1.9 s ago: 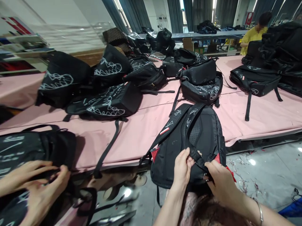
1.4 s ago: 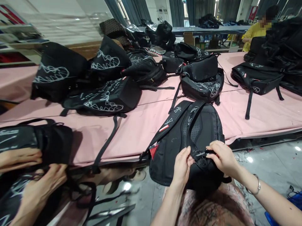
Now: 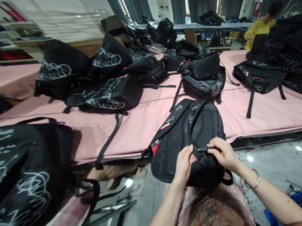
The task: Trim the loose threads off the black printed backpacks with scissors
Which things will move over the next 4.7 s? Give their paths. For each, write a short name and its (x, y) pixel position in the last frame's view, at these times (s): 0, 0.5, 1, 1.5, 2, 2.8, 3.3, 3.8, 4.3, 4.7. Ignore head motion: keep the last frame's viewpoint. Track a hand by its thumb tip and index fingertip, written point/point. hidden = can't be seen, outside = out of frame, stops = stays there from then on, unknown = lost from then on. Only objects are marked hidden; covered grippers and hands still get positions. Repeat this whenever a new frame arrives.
small red-handled thread scissors: (206, 149) (204, 153) (213, 155) (215, 157) (213, 156) (212, 157) (219, 155) (218, 160) (219, 156) (219, 157)
left hand: (195, 146)/(193, 152) (195, 146)/(194, 152) (196, 141)/(195, 145) (195, 138)/(196, 140) (202, 156)/(204, 149) (197, 146)/(200, 158) (208, 161)/(205, 159) (212, 163)/(210, 163) (211, 159)/(207, 162) (213, 159)/(211, 160)
right hand: (209, 150)/(208, 150) (206, 153)/(207, 154) (208, 155)/(209, 155) (207, 157)/(206, 153) (204, 156)/(207, 157) (203, 159)/(207, 158) (219, 158)/(217, 153) (221, 160)/(219, 161) (223, 158)/(220, 158) (226, 158)/(221, 156)

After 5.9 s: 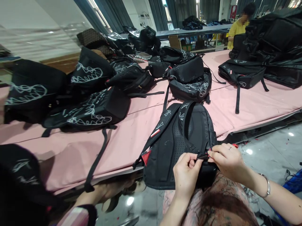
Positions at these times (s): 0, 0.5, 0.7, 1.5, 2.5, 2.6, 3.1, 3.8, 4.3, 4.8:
small red-handled thread scissors: (206, 156) (206, 156) (214, 151) (211, 157) (209, 160) (208, 161) (210, 159) (207, 160) stops
left hand: (199, 159)/(199, 161) (202, 158)/(200, 161) (202, 156)/(196, 164) (197, 158)/(196, 162) (198, 161)/(199, 160) (198, 161)/(199, 160) (197, 159)/(196, 164) (198, 155)/(193, 164) stops
right hand: (210, 158)/(207, 155) (211, 156)/(208, 155) (211, 154)/(209, 148) (207, 160)/(207, 152) (214, 162)/(212, 162) (213, 162)/(211, 162) (214, 160)/(211, 160) (212, 163)/(208, 159) stops

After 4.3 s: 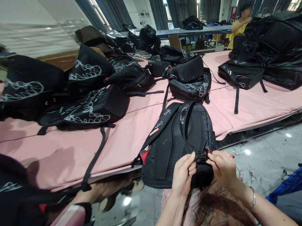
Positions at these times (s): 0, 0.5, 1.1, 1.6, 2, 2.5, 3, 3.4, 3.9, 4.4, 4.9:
black printed backpack with red corners: (179, 143) (180, 143) (178, 145) (176, 145) (176, 146) (172, 147) (173, 148) (174, 147) (176, 148) (176, 146) (177, 145)
small red-handled thread scissors: (205, 158) (204, 158) (208, 165) (208, 161) (207, 157) (218, 174) (198, 169) (200, 169) (207, 156) (200, 163) (199, 164)
left hand: (196, 154)/(191, 162) (197, 154)/(191, 162) (186, 157)/(189, 156) (184, 161)/(188, 154) (204, 183)/(202, 180) (180, 171)/(182, 170) (192, 176)/(191, 183) (191, 175)/(192, 178) (197, 180)/(195, 173) (188, 174)/(188, 169) (190, 175)/(190, 171)
right hand: (210, 160)/(207, 157) (210, 159)/(206, 157) (207, 166)/(205, 166) (222, 187)/(226, 189) (197, 159)/(203, 165) (213, 182)/(210, 180) (201, 173)/(196, 172) (203, 172)/(200, 172) (194, 161)/(203, 164) (206, 164)/(201, 162) (203, 165)/(200, 165)

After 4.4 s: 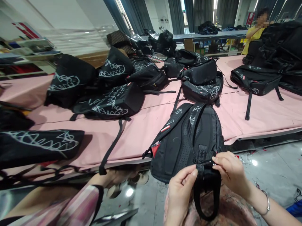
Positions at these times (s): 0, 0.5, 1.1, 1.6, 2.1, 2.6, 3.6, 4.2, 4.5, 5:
black printed backpack with red corners: (188, 144) (189, 143) (191, 149) (190, 148) (201, 134) (196, 135) (198, 133) (198, 143) (199, 143) (200, 143)
small red-handled thread scissors: (211, 163) (210, 164) (227, 163) (223, 182) (207, 187) (190, 193) (196, 174) (173, 170) (178, 169) (173, 177)
left hand: (198, 172)/(197, 168) (200, 174)/(200, 170) (138, 160)/(141, 160) (138, 170)/(140, 166) outside (158, 202)/(164, 189) (166, 160)/(166, 162) (152, 168)/(152, 165) (157, 179)/(155, 174) (158, 177)/(161, 182)
right hand: (217, 165)/(212, 162) (214, 166)/(210, 165) (225, 164)/(223, 158) (197, 197)/(193, 181) unknown

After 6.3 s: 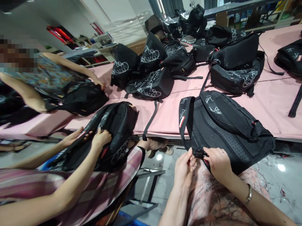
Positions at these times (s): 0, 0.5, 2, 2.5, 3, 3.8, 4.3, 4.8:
black printed backpack with red corners: (228, 131) (228, 130) (225, 129) (222, 134) (214, 133) (222, 134) (234, 99) (249, 104)
small red-handled thread scissors: (203, 153) (212, 153) (207, 153) (232, 148) (256, 123) (272, 146) (284, 146) outside
left hand: (194, 149)/(189, 158) (195, 148)/(192, 156) (200, 153)/(200, 152) (182, 154)/(181, 151) (172, 143)/(174, 140) (195, 128)/(195, 127) (192, 104)/(182, 89) (206, 111)/(205, 101)
right hand: (206, 156)/(202, 149) (211, 154)/(207, 149) (211, 155)/(207, 152) (230, 149)/(228, 144) (252, 122)/(250, 119) (263, 144)/(259, 139) unknown

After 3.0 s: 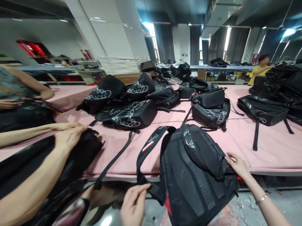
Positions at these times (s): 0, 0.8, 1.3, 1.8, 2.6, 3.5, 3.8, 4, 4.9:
black printed backpack with red corners: (194, 173) (202, 173) (206, 140) (214, 147) (219, 155) (204, 147) (193, 151) (193, 155) (198, 162)
small red-handled thread scissors: (231, 158) (247, 183) (251, 182) (259, 180) (212, 161) (245, 146) (222, 158) (222, 162) (217, 149)
left hand: (143, 192)/(146, 187) (174, 167)/(174, 166) (173, 144)/(166, 131) (183, 153)/(183, 143) (189, 164)/(189, 155) (166, 119)/(162, 111) (200, 143)/(207, 133) (198, 144)/(201, 135) (201, 144)/(199, 152)
right hand: (227, 158)/(227, 154) (240, 182)/(236, 176) unknown

